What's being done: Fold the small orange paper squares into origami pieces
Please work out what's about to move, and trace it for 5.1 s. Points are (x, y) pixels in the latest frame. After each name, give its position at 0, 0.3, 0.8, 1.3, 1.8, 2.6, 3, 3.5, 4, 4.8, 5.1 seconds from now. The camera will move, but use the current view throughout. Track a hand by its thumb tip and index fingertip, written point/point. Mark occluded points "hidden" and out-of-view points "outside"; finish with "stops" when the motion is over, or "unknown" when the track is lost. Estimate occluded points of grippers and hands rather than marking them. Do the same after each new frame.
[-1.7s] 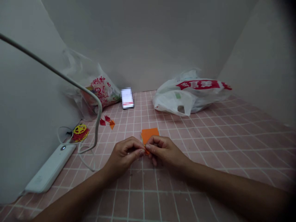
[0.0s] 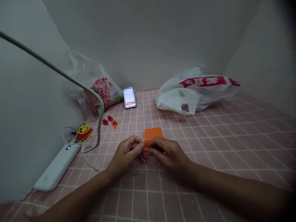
small folded orange paper: (146, 146) (147, 145) (147, 145) (147, 145) (147, 145) (148, 149) (148, 146) (146, 146) (147, 146) (149, 150) (150, 151)
left hand: (147, 143)/(144, 147) (149, 146)/(145, 147) (149, 147)/(145, 153) (149, 148)/(143, 152) (148, 148)/(143, 153) (148, 146)/(147, 155) (150, 149)/(145, 154) (148, 149)/(142, 153) (149, 147)/(145, 153) (149, 148)/(148, 153) (149, 148)/(148, 155)
right hand: (149, 148)/(149, 153) (151, 146)/(152, 150) (151, 146)/(154, 151) (149, 144)/(151, 147) (148, 147)/(151, 148) (152, 146)/(153, 148) (150, 146)/(153, 149) (148, 145)/(147, 143) (148, 147)/(152, 148) (151, 148)/(149, 150) (149, 148)/(149, 150)

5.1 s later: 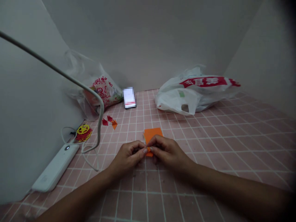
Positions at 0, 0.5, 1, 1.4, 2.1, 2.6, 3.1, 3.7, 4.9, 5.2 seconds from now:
small folded orange paper: (149, 152) (148, 153) (150, 156) (144, 146) (147, 148) stops
left hand: (149, 149)/(147, 155) (148, 150)/(145, 157) (149, 152)/(146, 158) (144, 143)/(141, 149) (148, 149)/(143, 153) (149, 151)/(144, 156) (149, 151)/(144, 155) (151, 152)/(144, 156) (147, 146)/(143, 150) (148, 147)/(145, 151)

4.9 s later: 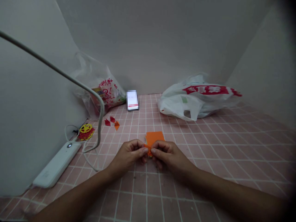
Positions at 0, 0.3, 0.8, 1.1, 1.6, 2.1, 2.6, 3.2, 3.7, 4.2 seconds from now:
small folded orange paper: (149, 150) (150, 150) (149, 153) (151, 155) (152, 159) (148, 159) (146, 159) (145, 158) (150, 161) (151, 156)
left hand: (150, 149)/(146, 152) (150, 149)/(147, 153) (150, 150)/(148, 152) (151, 155)/(151, 156) (153, 160)/(150, 160) (150, 155)/(148, 159) (149, 154)/(146, 158) (148, 154)/(147, 159) (152, 155)/(147, 161) (153, 156)/(147, 161)
right hand: (150, 149)/(155, 156) (150, 149)/(153, 157) (148, 151)/(152, 158) (151, 150)/(153, 153) (150, 151)/(154, 155) (149, 150)/(150, 152) (149, 150)/(150, 151) (150, 148)/(152, 153) (148, 150)/(154, 159) (151, 147)/(158, 156)

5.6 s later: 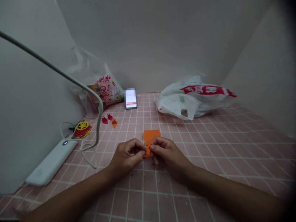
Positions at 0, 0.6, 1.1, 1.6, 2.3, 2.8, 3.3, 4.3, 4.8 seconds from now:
small folded orange paper: (148, 151) (147, 153) (147, 153) (148, 151) (148, 155) (145, 147) (146, 145) (146, 147) (147, 147)
left hand: (143, 152)/(145, 153) (143, 153)/(144, 155) (142, 153)/(145, 157) (145, 147)/(146, 148) (149, 150)/(146, 156) (145, 144)/(141, 149) (146, 146)/(143, 150) (145, 144)/(143, 147) (146, 146)/(145, 147)
right hand: (149, 146)/(153, 150) (148, 147)/(151, 150) (148, 144)/(151, 150) (150, 143)/(152, 149) (150, 147)/(153, 153) (146, 149)/(150, 152) (147, 148)/(151, 151) (147, 148)/(150, 154) (147, 145)/(149, 157)

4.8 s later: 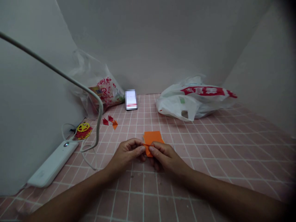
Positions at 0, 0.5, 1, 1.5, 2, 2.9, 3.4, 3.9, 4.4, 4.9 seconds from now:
left hand: (146, 147)/(145, 148) (147, 148)/(145, 151) (147, 148)/(144, 152) (146, 147)/(144, 152) (147, 149)/(142, 152) (144, 147)/(143, 149) (146, 147)/(143, 149) (147, 147)/(146, 151) (147, 148)/(142, 153) (148, 149)/(143, 149)
right hand: (148, 146)/(150, 159) (147, 148)/(149, 160) (146, 148)/(149, 160) (147, 148)/(149, 160) (146, 149)/(149, 156) (150, 151)/(152, 155) (150, 151)/(152, 155) (149, 151)/(152, 155) (145, 150)/(149, 152) (146, 150)/(151, 151)

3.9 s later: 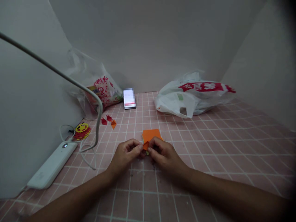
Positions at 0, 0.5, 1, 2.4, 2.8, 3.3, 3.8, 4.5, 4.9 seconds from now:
small folded orange paper: (146, 146) (146, 146) (146, 148) (147, 150) (146, 150) (146, 147) (146, 148) (146, 153) (146, 156)
left hand: (145, 146)/(145, 150) (145, 147)/(140, 151) (146, 147)/(142, 148) (144, 150)/(143, 149) (145, 149)/(143, 147) (143, 143)/(143, 145) (146, 148)/(145, 147) (146, 151)/(144, 154) (147, 153)/(145, 157)
right hand: (148, 150)/(150, 153) (143, 149)/(147, 150) (144, 148)/(150, 150) (146, 146)/(148, 145) (146, 148)/(147, 146) (146, 147)/(151, 148) (146, 145)/(149, 151) (145, 150)/(148, 157) (147, 151)/(148, 156)

